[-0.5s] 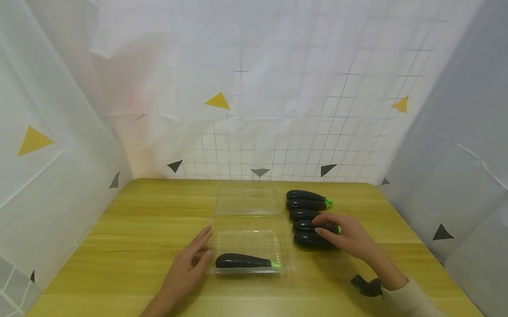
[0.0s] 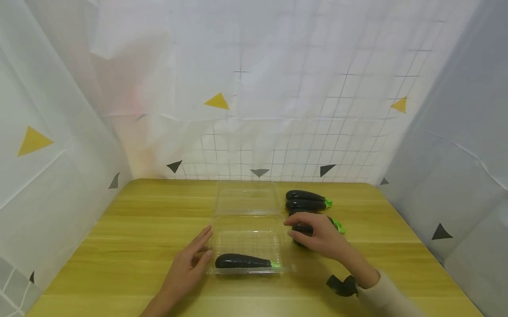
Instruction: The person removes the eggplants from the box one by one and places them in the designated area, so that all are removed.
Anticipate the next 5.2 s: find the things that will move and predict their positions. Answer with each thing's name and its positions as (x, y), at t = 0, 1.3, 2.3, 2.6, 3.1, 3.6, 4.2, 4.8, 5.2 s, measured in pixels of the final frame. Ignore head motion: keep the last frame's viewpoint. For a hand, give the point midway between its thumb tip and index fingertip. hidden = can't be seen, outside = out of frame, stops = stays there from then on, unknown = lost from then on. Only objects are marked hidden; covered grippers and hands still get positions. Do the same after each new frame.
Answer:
dark purple eggplant with green stem: (245, 261) (245, 261) (245, 255) (245, 254) (243, 253) (243, 252) (246, 247) (249, 245) (253, 244)
right hand: (292, 230) (253, 253) (253, 257) (253, 254) (253, 253) (252, 251) (255, 246) (259, 243) (263, 243)

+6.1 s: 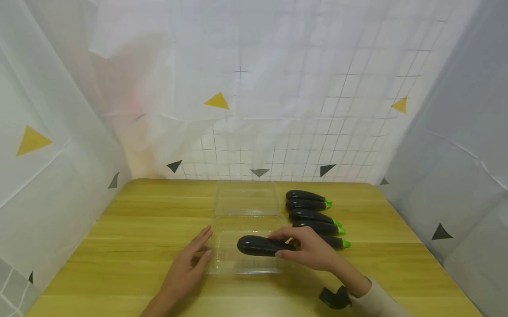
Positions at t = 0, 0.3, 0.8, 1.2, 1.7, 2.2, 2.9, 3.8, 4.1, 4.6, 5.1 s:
dark purple eggplant with green stem: (268, 247) (272, 247) (281, 247) (288, 245) (301, 243) (311, 243) (320, 245) (324, 251) (324, 253) (325, 254) (325, 258)
right hand: (278, 246) (282, 248) (291, 246) (299, 245) (310, 244) (320, 243) (328, 247) (333, 251) (333, 253) stops

